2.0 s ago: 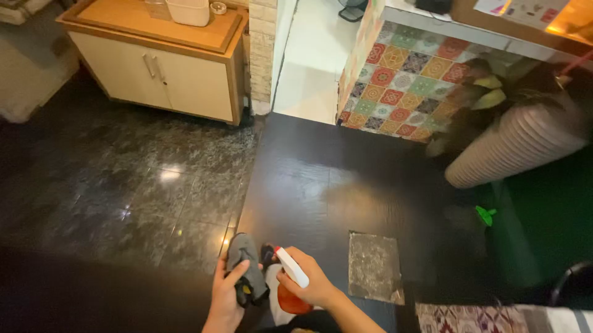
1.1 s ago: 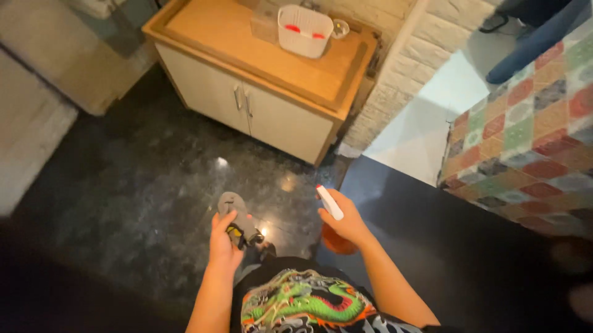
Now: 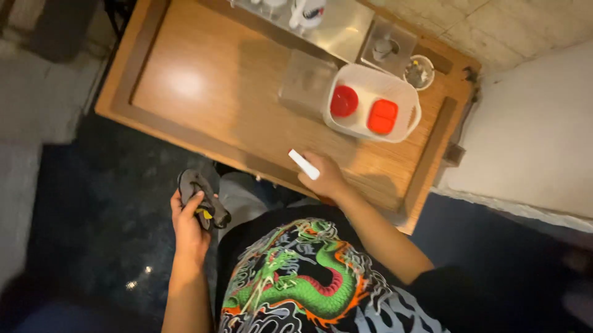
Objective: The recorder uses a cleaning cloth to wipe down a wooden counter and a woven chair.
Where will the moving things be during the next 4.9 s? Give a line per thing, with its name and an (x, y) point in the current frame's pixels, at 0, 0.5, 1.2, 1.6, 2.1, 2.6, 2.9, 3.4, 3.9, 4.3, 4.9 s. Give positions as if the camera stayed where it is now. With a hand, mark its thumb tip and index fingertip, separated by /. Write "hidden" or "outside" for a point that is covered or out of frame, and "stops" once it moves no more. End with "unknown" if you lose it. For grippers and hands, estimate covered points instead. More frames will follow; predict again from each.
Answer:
gray and yellow cleaning cloth: (200, 196) (132, 82) (136, 80) (138, 79) (137, 80) (135, 82) (128, 77) (212, 103) (235, 128) (239, 121) (217, 82)
red spray bottle with white trigger: (307, 169) (244, 136) (220, 135) (221, 125) (227, 120) (252, 37) (252, 37) (252, 32) stops
left hand: (200, 195)/(192, 185) (141, 91)/(124, 72) (141, 87)/(131, 70) (144, 90)/(130, 69) (141, 92)/(129, 70) (142, 94)/(129, 74) (136, 88)/(122, 68) (204, 105)/(207, 99) (230, 134)/(237, 120) (205, 124)/(207, 104) (202, 99)/(213, 84)
right hand: (301, 173)/(306, 164) (227, 130)/(233, 121) (207, 125)/(209, 116) (208, 115)/(206, 99) (202, 115)/(208, 95) (231, 18)/(261, 2) (227, 27)/(264, 1) (202, 114)/(217, 108) (238, 136)/(253, 126) (263, 154)/(263, 134) (227, 104)/(229, 88)

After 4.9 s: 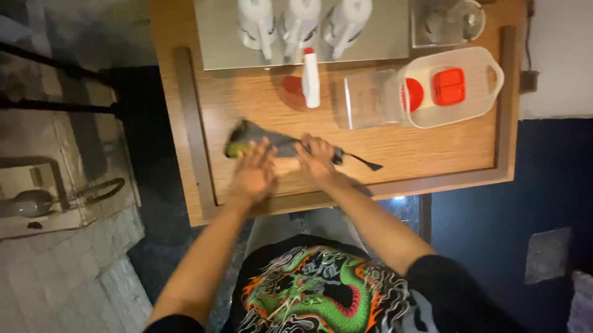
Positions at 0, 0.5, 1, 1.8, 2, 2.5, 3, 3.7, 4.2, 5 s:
gray and yellow cleaning cloth: (278, 145) (273, 171) (352, 170) (464, 132) (446, 145) (271, 138) (260, 188) (259, 159) (275, 158) (470, 138)
left hand: (274, 168)/(274, 148) (264, 183)/(259, 180) (328, 193)/(338, 173) (463, 156)/(456, 133) (431, 168)/(437, 146) (257, 151)/(256, 130) (265, 214)/(258, 192) (261, 186)/(257, 160) (266, 176)/(265, 159) (471, 171)/(467, 144)
right hand: (298, 159)/(293, 145) (290, 185)/(283, 177) (351, 176)/(371, 165) (479, 140)/(483, 125) (457, 157)/(468, 141) (292, 167)/(293, 134) (282, 199)/(277, 189) (277, 179)/(267, 165) (302, 172)/(285, 159) (485, 147)/(484, 137)

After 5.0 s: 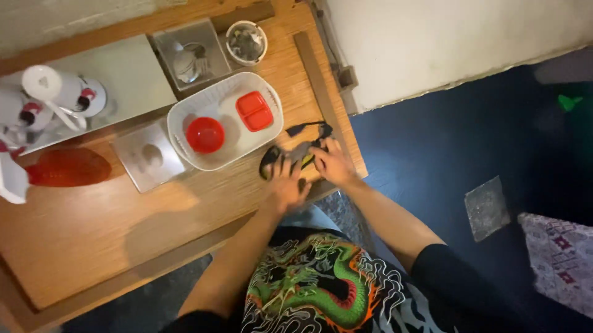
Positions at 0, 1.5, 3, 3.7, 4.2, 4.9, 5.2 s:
gray and yellow cleaning cloth: (298, 154) (99, 239) (113, 258) (159, 228) (150, 236) outside outside
left hand: (310, 185)/(299, 159) (53, 267)/(44, 255) outside/(74, 322) (140, 290)/(141, 275) (116, 297)/(122, 286) outside outside
right hand: (316, 157)/(310, 149) (159, 233)/(147, 219) (209, 259)/(203, 253) (226, 253)/(214, 242) (208, 255)/(211, 245) outside outside

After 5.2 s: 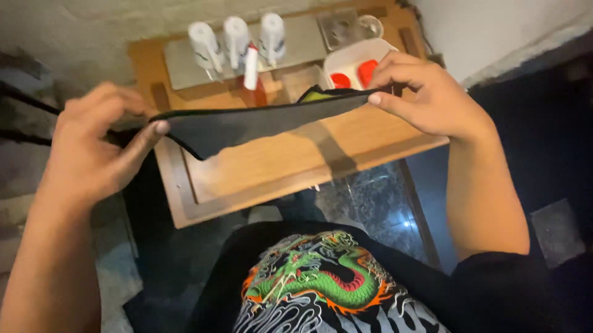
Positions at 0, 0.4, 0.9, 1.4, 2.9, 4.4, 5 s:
gray and yellow cleaning cloth: (264, 118) (374, 208) (360, 231) (385, 187) (325, 218) (274, 161) (278, 163)
left hand: (163, 128)/(143, 120) (318, 228)/(314, 220) (326, 244)/(325, 241) (344, 221)/(340, 222) (277, 245)/(275, 239) (233, 181)/(229, 177) (239, 159)/(237, 153)
right hand: (372, 102)/(373, 91) (437, 188)/(438, 179) (397, 207)/(393, 201) (485, 163)/(486, 152) (382, 196)/(380, 195) (319, 160)/(317, 156) (315, 141)/(314, 136)

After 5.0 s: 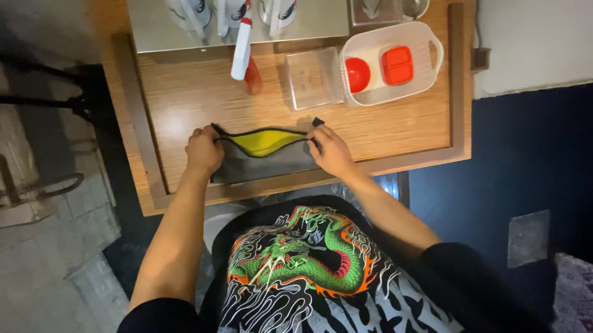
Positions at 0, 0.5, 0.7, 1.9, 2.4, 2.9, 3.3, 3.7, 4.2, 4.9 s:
gray and yellow cleaning cloth: (264, 155) (259, 121) (259, 141) (253, 143) (256, 147) (263, 148) (263, 142) (267, 145) (267, 144) (259, 147)
left hand: (219, 143)/(217, 135) (199, 149)/(196, 134) (218, 179)/(210, 169) (202, 191)/(200, 182) (215, 168)/(203, 159) (272, 170)/(277, 146) (283, 157)/(289, 143) (273, 155)/(269, 143) (262, 173)/(258, 160) (214, 165)/(201, 162)
right hand: (309, 144)/(309, 138) (327, 134)/(322, 123) (320, 162)/(314, 152) (324, 165)/(325, 144) (309, 159)/(309, 151) (310, 161)/(306, 152) (317, 162)/(310, 149) (316, 160)/(307, 147) (319, 155)/(311, 141) (303, 143)/(313, 138)

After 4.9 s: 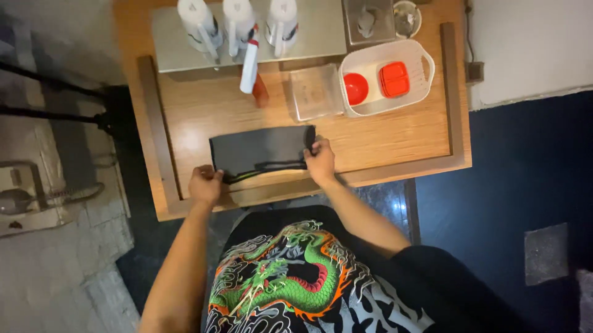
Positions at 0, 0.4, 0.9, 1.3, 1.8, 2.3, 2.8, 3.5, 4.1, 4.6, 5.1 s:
gray and yellow cleaning cloth: (262, 153) (253, 155) (238, 156) (242, 149) (250, 145) (247, 144) (250, 144) (237, 145) (217, 141) (220, 148) (212, 154)
left hand: (221, 170)/(209, 168) (216, 181)/(214, 173) (209, 169)/(207, 162) (244, 169)/(244, 162) (277, 148)/(275, 139) (258, 142)/(251, 144) (262, 137)/(261, 132) (232, 137)/(246, 127) (202, 138)/(222, 127) (209, 141)/(220, 130) (204, 158)/(207, 145)
right hand: (304, 150)/(314, 145) (296, 149)/(301, 139) (271, 169)/(274, 159) (274, 162)/(286, 154) (277, 161)/(285, 151) (265, 183)/(265, 171) (263, 166)/(279, 144) (259, 156)/(268, 143) (224, 167)/(233, 142) (245, 155)/(249, 145) (237, 171)/(236, 159)

